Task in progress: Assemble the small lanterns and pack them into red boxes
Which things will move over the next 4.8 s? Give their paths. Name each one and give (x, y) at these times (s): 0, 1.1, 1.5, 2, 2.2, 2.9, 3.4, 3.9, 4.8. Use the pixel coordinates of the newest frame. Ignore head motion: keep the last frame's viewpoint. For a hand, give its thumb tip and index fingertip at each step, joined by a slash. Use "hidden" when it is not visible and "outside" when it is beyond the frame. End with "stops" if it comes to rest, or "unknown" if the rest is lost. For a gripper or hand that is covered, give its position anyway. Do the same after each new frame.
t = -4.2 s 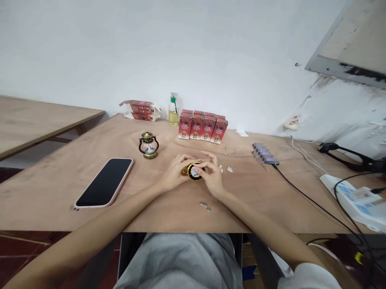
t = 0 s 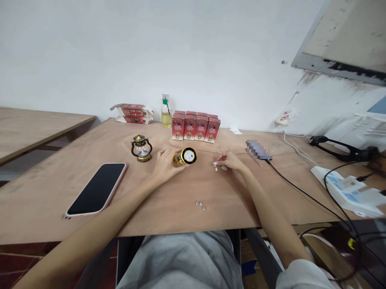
gold mini lantern: (185, 157) (185, 157) (185, 157) (185, 157) (185, 158) (186, 158) (187, 158) (192, 166) (190, 161)
small white battery cover: (215, 164) (215, 165) (214, 164) (213, 165) (214, 166) (219, 190) (226, 221) (205, 170) (197, 166)
left hand: (189, 165)/(183, 151) (187, 164)/(183, 151) (187, 164)/(183, 150) (187, 164)/(183, 151) (187, 164)/(183, 151) (187, 165)/(184, 152) (186, 165)/(184, 151) (190, 170)/(191, 156) (188, 166)/(187, 153)
right hand: (213, 164)/(218, 163) (213, 166)/(214, 165) (212, 166)/(215, 165) (212, 166)/(215, 166) (212, 165)/(214, 166) (217, 183)/(214, 165) (232, 235)/(226, 226) (213, 172)/(211, 173) (201, 167)/(204, 165)

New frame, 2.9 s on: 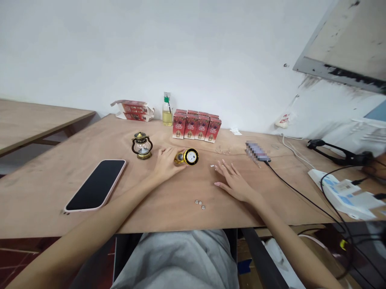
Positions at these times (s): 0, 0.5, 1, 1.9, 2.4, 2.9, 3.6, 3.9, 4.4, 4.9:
gold mini lantern: (187, 157) (187, 157) (192, 165) (190, 160) (192, 163) (192, 163) (192, 163) (193, 162) (194, 161) (182, 153)
small white battery cover: (219, 190) (225, 220) (206, 169) (197, 165) (198, 167) (198, 167) (200, 168) (202, 166) hidden hidden
left hand: (187, 163)/(185, 150) (187, 164)/(185, 150) (190, 169)/(191, 155) (188, 165)/(188, 152) (189, 167)/(190, 153) (189, 167)/(191, 153) (190, 167)/(191, 153) (190, 166)/(192, 152) (192, 167)/(192, 153) (187, 158)/(177, 139)
right hand: (216, 183)/(214, 165) (231, 234)/(226, 225) (214, 171)/(212, 173) (202, 166)/(205, 164) (203, 167)/(209, 169) (203, 168)/(209, 171) (198, 171)/(206, 163) (200, 168)/(208, 161) (211, 151)/(213, 152) (220, 154)/(216, 148)

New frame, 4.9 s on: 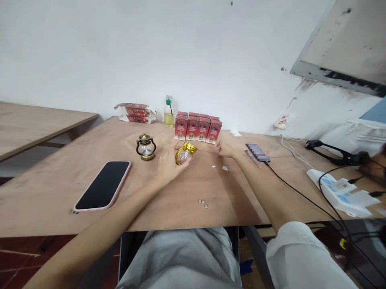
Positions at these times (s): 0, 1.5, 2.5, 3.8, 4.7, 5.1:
gold mini lantern: (185, 153) (176, 153) (182, 153) (184, 155) stops
left hand: (189, 159)/(180, 140) (176, 144)/(173, 145) (182, 148)/(179, 147) (185, 150)/(178, 149) (184, 151)/(185, 149) (186, 152)/(181, 149)
right hand: (221, 155)/(217, 149) (195, 165)/(198, 153) (190, 164)/(197, 148) (193, 166)/(196, 150) stops

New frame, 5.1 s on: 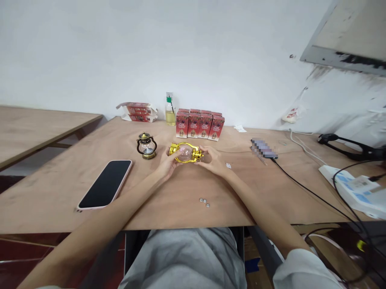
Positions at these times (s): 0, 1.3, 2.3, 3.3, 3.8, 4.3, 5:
gold mini lantern: (186, 153) (195, 156) (195, 157) (199, 153) (205, 150) (207, 147) (207, 147)
red lantern box: (137, 107) (137, 107) (137, 107) (137, 107) (137, 107) (132, 108) (138, 93)
left hand: (185, 150)/(181, 147) (196, 172)/(194, 159) (196, 163)/(191, 152) (191, 161)/(191, 157) (189, 166)/(188, 163) (152, 114)/(154, 112) (144, 102)/(133, 85)
right hand: (196, 164)/(198, 149) (191, 163)/(198, 142) (203, 149)/(202, 149) (203, 149)/(207, 141) (203, 153)/(215, 138) (196, 168)/(195, 155) (195, 170)/(191, 159)

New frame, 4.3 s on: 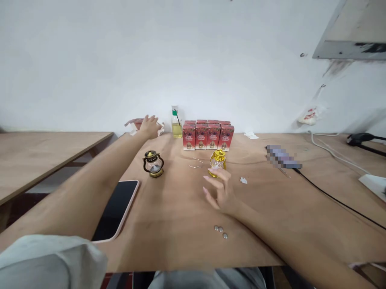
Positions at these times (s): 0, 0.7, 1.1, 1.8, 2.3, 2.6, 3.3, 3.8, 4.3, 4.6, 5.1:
red lantern box: (140, 124) (145, 109) (189, 130) (196, 157) (192, 164) (194, 167) (196, 159) (191, 162) (192, 166) (192, 166) (197, 165)
left hand: (159, 128)/(161, 125) (151, 116)/(141, 102) (166, 142)/(158, 125) (202, 185)/(208, 177) (202, 191)/(204, 194) (199, 188)/(198, 191) (198, 180)/(204, 166) (205, 187)/(205, 168) (203, 184)/(203, 166) (201, 182)/(202, 168) (201, 184)/(206, 170)
right hand: (208, 185)/(206, 173) (206, 187)/(202, 177) (208, 187)/(213, 171) (210, 173)/(211, 159) (215, 172)/(210, 163) (214, 172)/(209, 165) (201, 183)/(204, 163) (207, 182)/(206, 162) (203, 185)/(204, 162) (200, 184)/(201, 163) (204, 180)/(205, 163)

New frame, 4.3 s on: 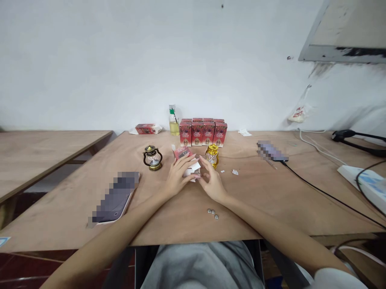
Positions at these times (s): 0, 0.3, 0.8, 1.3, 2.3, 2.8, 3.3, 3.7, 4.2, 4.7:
left hand: (198, 177)/(198, 160) (196, 175)/(197, 162) (196, 176)/(201, 164) (193, 173)/(198, 163) (190, 170)/(195, 165) (189, 170)/(196, 166) (196, 175)/(199, 166) (192, 173)/(194, 167) (195, 176)/(194, 171) (196, 176)/(196, 168)
right hand: (198, 177)/(198, 156) (195, 176)/(196, 158) (199, 173)/(199, 158) (199, 175)/(197, 156) (201, 178)/(198, 162) (198, 174)/(195, 163) (204, 167)/(196, 161) (201, 174)/(197, 165) (196, 177)/(201, 169) (196, 175)/(202, 167)

